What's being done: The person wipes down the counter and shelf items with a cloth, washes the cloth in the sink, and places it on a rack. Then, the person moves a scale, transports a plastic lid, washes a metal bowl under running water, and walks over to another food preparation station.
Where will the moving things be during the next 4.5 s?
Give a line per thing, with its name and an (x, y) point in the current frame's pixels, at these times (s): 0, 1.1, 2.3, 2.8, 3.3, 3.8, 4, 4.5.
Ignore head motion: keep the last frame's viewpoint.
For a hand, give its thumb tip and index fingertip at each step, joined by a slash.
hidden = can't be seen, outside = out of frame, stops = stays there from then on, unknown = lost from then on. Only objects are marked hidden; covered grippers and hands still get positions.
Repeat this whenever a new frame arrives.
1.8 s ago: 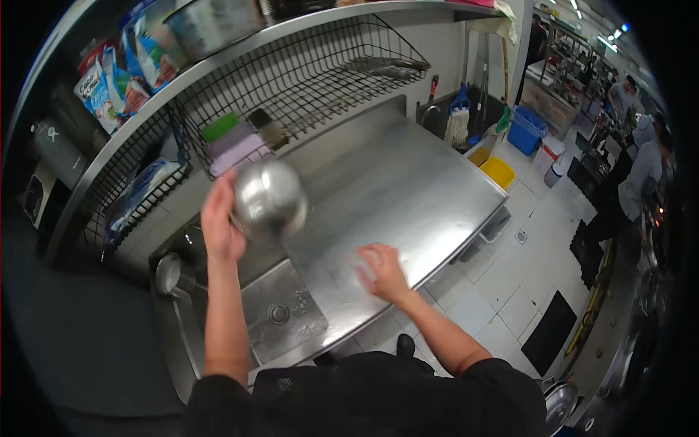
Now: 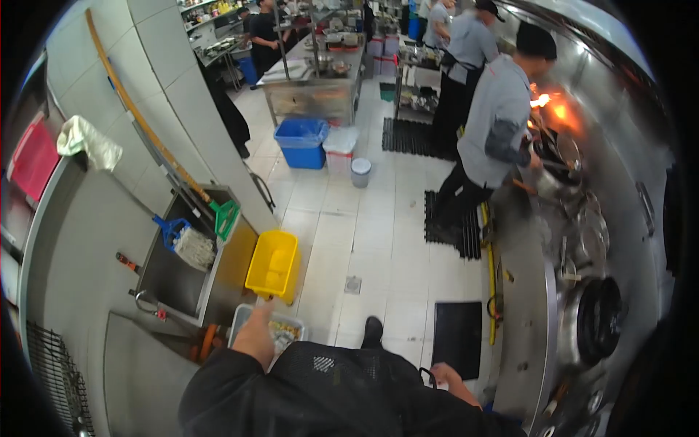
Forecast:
left hand: (264, 289)/(264, 289) (270, 138)/(270, 147) (205, 140)/(203, 145) (214, 106)/(213, 111) (201, 125)/(200, 129) (202, 100)/(200, 103) (204, 71)/(203, 72) (206, 69)/(205, 68)
right hand: (428, 370)/(429, 373) (402, 202)/(407, 202) (248, 110)/(251, 112) (268, 107)/(271, 110) (231, 89)/(233, 90) (232, 78)/(233, 79) (238, 77)/(240, 78) (221, 55)/(222, 56)

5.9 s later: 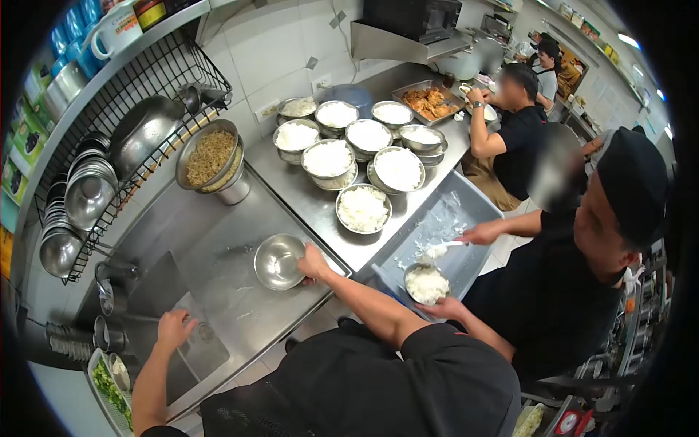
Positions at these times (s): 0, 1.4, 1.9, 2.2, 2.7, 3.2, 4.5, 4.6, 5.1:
small empty steel bowl: (281, 262) hidden (265, 262) stops
left hand: (194, 321)/(185, 315) (164, 369)/(165, 368) (150, 322)/(151, 318) (133, 293)/(135, 288) (140, 253)/(140, 257) (195, 335)/(195, 328) (190, 366)/(191, 365) (194, 365)/(195, 363) (203, 279)/(204, 279)
right hand: (300, 258)/(304, 242) (118, 259)/(120, 258) (126, 304)/(128, 305) (152, 309)/(152, 306) (201, 351)/(206, 344) (186, 341)/(187, 335) (276, 295)/(277, 294) (275, 281)/(274, 281) (298, 319)/(293, 312)

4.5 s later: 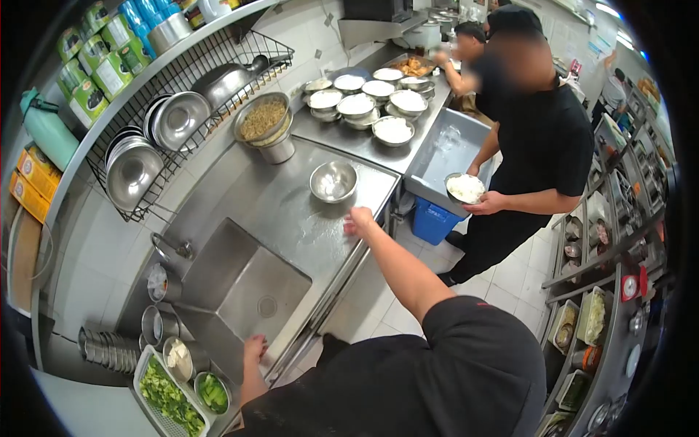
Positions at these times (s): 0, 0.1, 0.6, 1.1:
small empty steel bowl: (333, 181) (333, 181) (333, 181) (336, 156)
left hand: (261, 330)/(261, 332) (268, 322)/(267, 323) (273, 216)/(272, 219) (330, 170)/(326, 168)
right hand: (346, 206)/(345, 209) (343, 192)/(341, 197) (376, 202)/(368, 204) (451, 200)/(448, 199)

